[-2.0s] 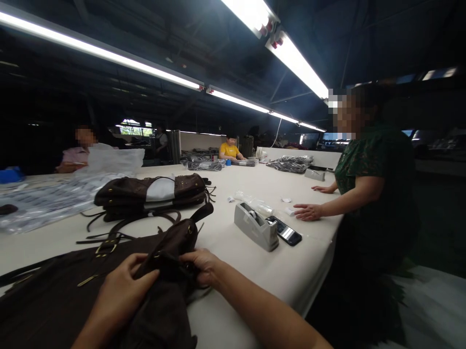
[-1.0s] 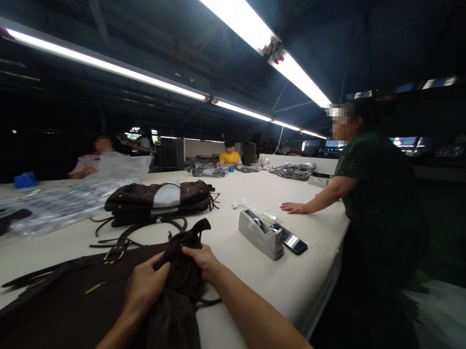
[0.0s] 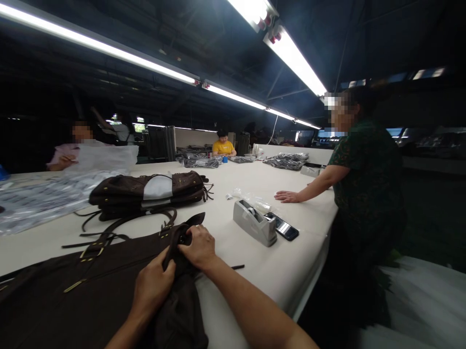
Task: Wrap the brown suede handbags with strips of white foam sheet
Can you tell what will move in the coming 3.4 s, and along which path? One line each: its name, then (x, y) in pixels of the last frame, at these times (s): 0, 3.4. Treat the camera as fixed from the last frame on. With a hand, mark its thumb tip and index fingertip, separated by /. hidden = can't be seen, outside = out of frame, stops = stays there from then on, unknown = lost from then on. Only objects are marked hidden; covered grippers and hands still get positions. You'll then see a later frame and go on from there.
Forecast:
brown suede handbag: (102, 296) (117, 294)
left hand: (170, 257)/(173, 246) (196, 294)/(192, 274)
right hand: (180, 245)/(188, 235) (188, 267)/(185, 281)

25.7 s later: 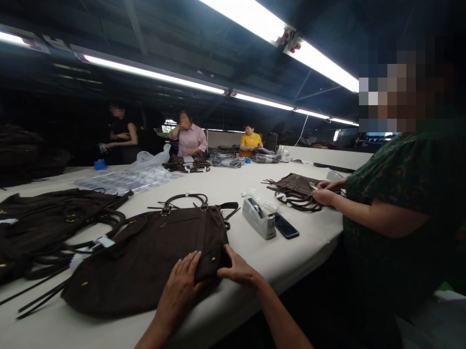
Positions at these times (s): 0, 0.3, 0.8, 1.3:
brown suede handbag: (153, 257) (161, 254) (182, 255) (177, 269)
left hand: (204, 278)/(200, 255) (202, 282)/(199, 261) (123, 272)/(111, 274) (99, 294)/(106, 306)
right hand: (219, 276)/(217, 251) (204, 285)/(211, 253) (228, 259)/(227, 249) (231, 235)/(235, 230)

